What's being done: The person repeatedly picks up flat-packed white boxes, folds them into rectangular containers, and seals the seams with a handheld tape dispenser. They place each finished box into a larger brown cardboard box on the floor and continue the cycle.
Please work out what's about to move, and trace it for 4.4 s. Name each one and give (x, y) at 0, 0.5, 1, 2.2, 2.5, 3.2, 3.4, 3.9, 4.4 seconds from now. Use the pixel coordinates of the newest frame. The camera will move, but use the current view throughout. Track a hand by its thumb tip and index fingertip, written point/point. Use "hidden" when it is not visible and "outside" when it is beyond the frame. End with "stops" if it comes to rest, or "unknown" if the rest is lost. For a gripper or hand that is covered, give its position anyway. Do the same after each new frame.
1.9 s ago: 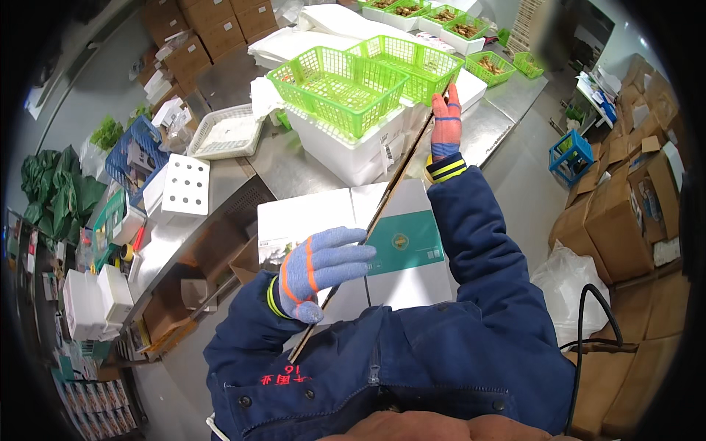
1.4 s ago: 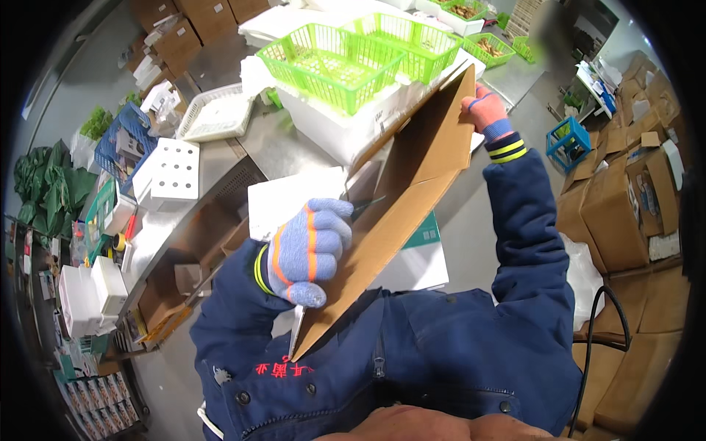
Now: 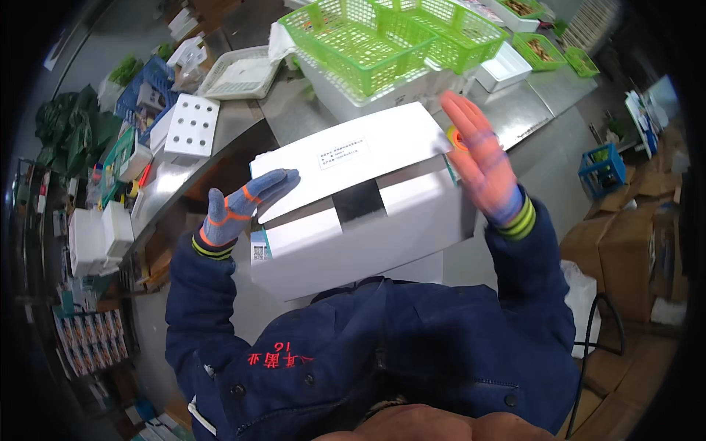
white and teal printed cardboard box: (359, 204) (363, 191) (355, 194) (359, 193) (355, 190) (361, 205) stops
blue and orange tape dispenser: (457, 140) (457, 140) (453, 142) (345, 162) (308, 148) (306, 169) (318, 167) (338, 165) (392, 162)
left hand: (209, 190)/(283, 174) (358, 218)/(359, 160) (344, 204)/(351, 157) (337, 190)/(329, 131) (311, 191)/(293, 120) (320, 212)/(298, 145) (315, 206)/(301, 143) (326, 216)/(316, 142) (379, 206)/(386, 122)
right hand: (451, 153)/(448, 105) (410, 147)/(419, 107) (461, 143)/(480, 136) (413, 178)/(412, 138) (413, 197)/(423, 149) (396, 172)/(375, 174) (380, 152)/(362, 170) (386, 140)/(377, 143) (470, 148)/(470, 156)

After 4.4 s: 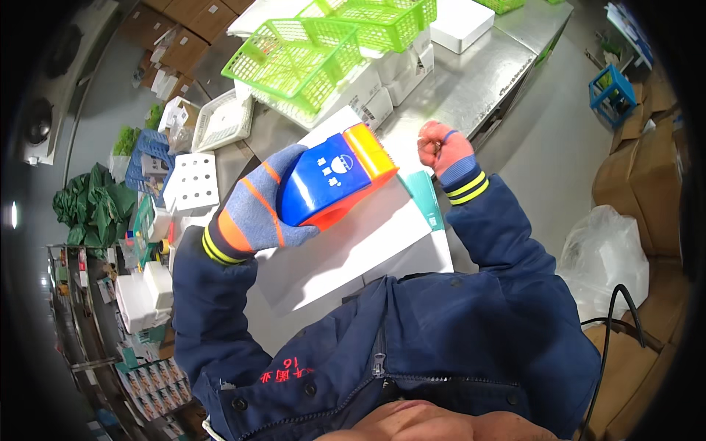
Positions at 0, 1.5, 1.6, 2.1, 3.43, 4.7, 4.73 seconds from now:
white and teal printed cardboard box: (342, 226) (328, 236) (323, 236) (314, 237) (319, 234) (275, 251) (272, 260)
blue and orange tape dispenser: (334, 179) (294, 220) (247, 244) (206, 282) (234, 292) (210, 304) (210, 317)
left hand: (314, 231)/(303, 149) (304, 198)/(304, 202) (255, 228)/(262, 222) (202, 285)/(218, 266) (223, 297)/(234, 289) (252, 274)/(236, 264) (244, 284)/(229, 276)
right hand: (427, 129)/(429, 138) (373, 188)/(361, 148) (384, 192)/(362, 153) (380, 210)/(365, 151) (382, 216)/(380, 147) (356, 150)/(327, 160) (351, 150)/(320, 161)

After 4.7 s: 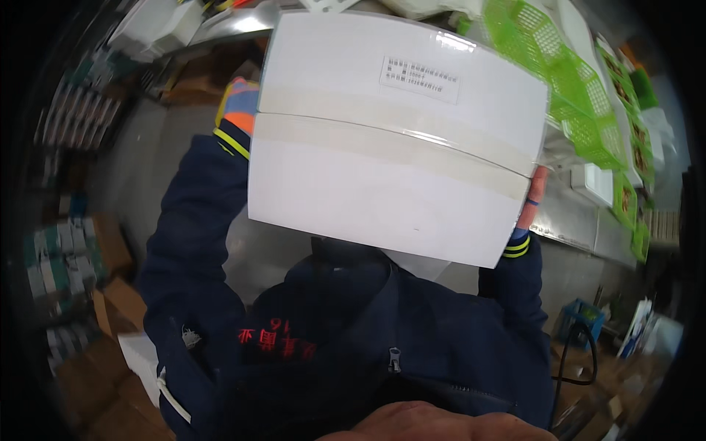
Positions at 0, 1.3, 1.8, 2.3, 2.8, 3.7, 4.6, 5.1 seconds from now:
white and teal printed cardboard box: (397, 135) (251, 315) (258, 303) (263, 310) (269, 294) hidden hidden hidden
white and teal printed cardboard box: (406, 112) (406, 112) (406, 112) (406, 112) (406, 112) (406, 112) (463, 112) (513, 61)
blue and orange tape dispenser: (228, 99) hidden (245, 348) (248, 351) (237, 306) (546, 147) (561, 113) (561, 113)
left hand: (294, 109)/(280, 86) (264, 359)/(264, 361) (270, 342)/(268, 348) (273, 350)/(272, 357) (252, 318)/(244, 319) (370, 66)/(356, 53) (401, 48)/(400, 42) (359, 5)/(381, 6)
right hand: (536, 165)/(509, 136) (239, 270)/(239, 275) (263, 260)/(264, 258) (287, 280)/(289, 272) (334, 219)/(325, 205) (534, 161)/(548, 152) (529, 184)/(543, 189) (618, 199)/(619, 189)

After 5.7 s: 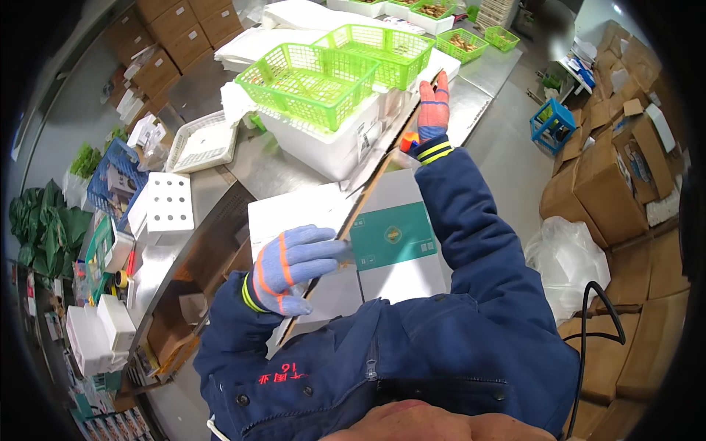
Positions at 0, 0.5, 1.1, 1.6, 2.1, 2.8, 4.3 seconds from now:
blue and orange tape dispenser: (409, 142) (409, 142) (409, 142) (409, 142) (409, 142) (434, 138) (295, 168)
left hand: (317, 314)/(337, 264) (323, 290)/(313, 270) (356, 209)/(346, 208) (256, 160)/(256, 139) (226, 229)/(285, 210) (341, 233)/(339, 185) (273, 185)/(290, 161)
right hand: (422, 84)/(442, 72) (422, 92)/(425, 91) (415, 161)/(383, 120) (371, 237)/(333, 251) (437, 180)/(420, 145) (433, 149)/(433, 132) (412, 181)/(425, 155)

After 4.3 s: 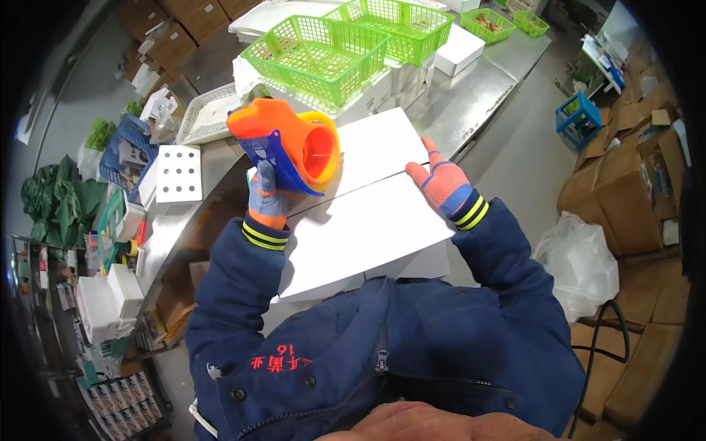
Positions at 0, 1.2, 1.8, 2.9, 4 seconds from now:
white and teal printed cardboard box: (359, 198) (351, 193) (351, 193) (350, 203) (310, 212)
blue and orange tape dispenser: (287, 146) (280, 209) (311, 199) (350, 179) (251, 260)
left hand: (260, 164)/(283, 137) (255, 204)/(266, 199) (290, 195)/(290, 200) (344, 176)/(332, 181) (241, 257)/(244, 259)
right hand: (412, 162)/(429, 135) (397, 171)/(398, 147) (387, 178)/(390, 176) (409, 195)/(388, 143) (400, 184)/(370, 144)

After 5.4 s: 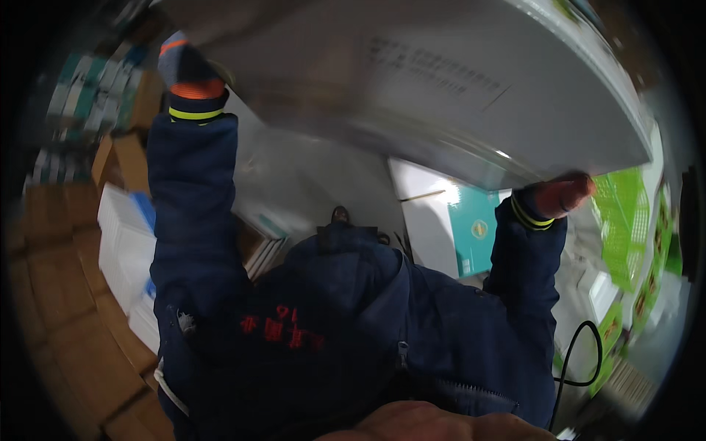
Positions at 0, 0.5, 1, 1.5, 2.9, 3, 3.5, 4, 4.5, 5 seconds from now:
white and teal printed cardboard box: (430, 88) (235, 176) (193, 238) (195, 238) (191, 270) (191, 270) hidden hidden hidden hidden
white and teal printed cardboard box: (452, 215) (452, 215) (452, 215) (452, 215) (452, 215) (452, 215) (466, 189) (458, 189) (566, 178) (577, 180)
blue and orange tape dispenser: (215, 75) (194, 232) (174, 294) (187, 299) (311, 192) (460, 220) (550, 271) stops
left hand: (216, 34)/(210, 31) (180, 223)/(175, 219) (184, 285)/(182, 287) (197, 293)/(193, 292) (290, 210)/(289, 200) (411, 238)/(419, 219) (446, 126)/(443, 110) (459, 99)/(447, 94) (479, 43)/(490, 52) (535, 52)/(542, 122)
right hand: (587, 187)/(579, 141) (272, 124)/(257, 128) (226, 205)/(222, 198) (209, 209)/(216, 202) (318, 236)/(309, 208) (444, 243)/(434, 214) (534, 268)/(542, 273) (478, 270)/(485, 278) (574, 344)/(580, 341) (610, 292)/(605, 305)

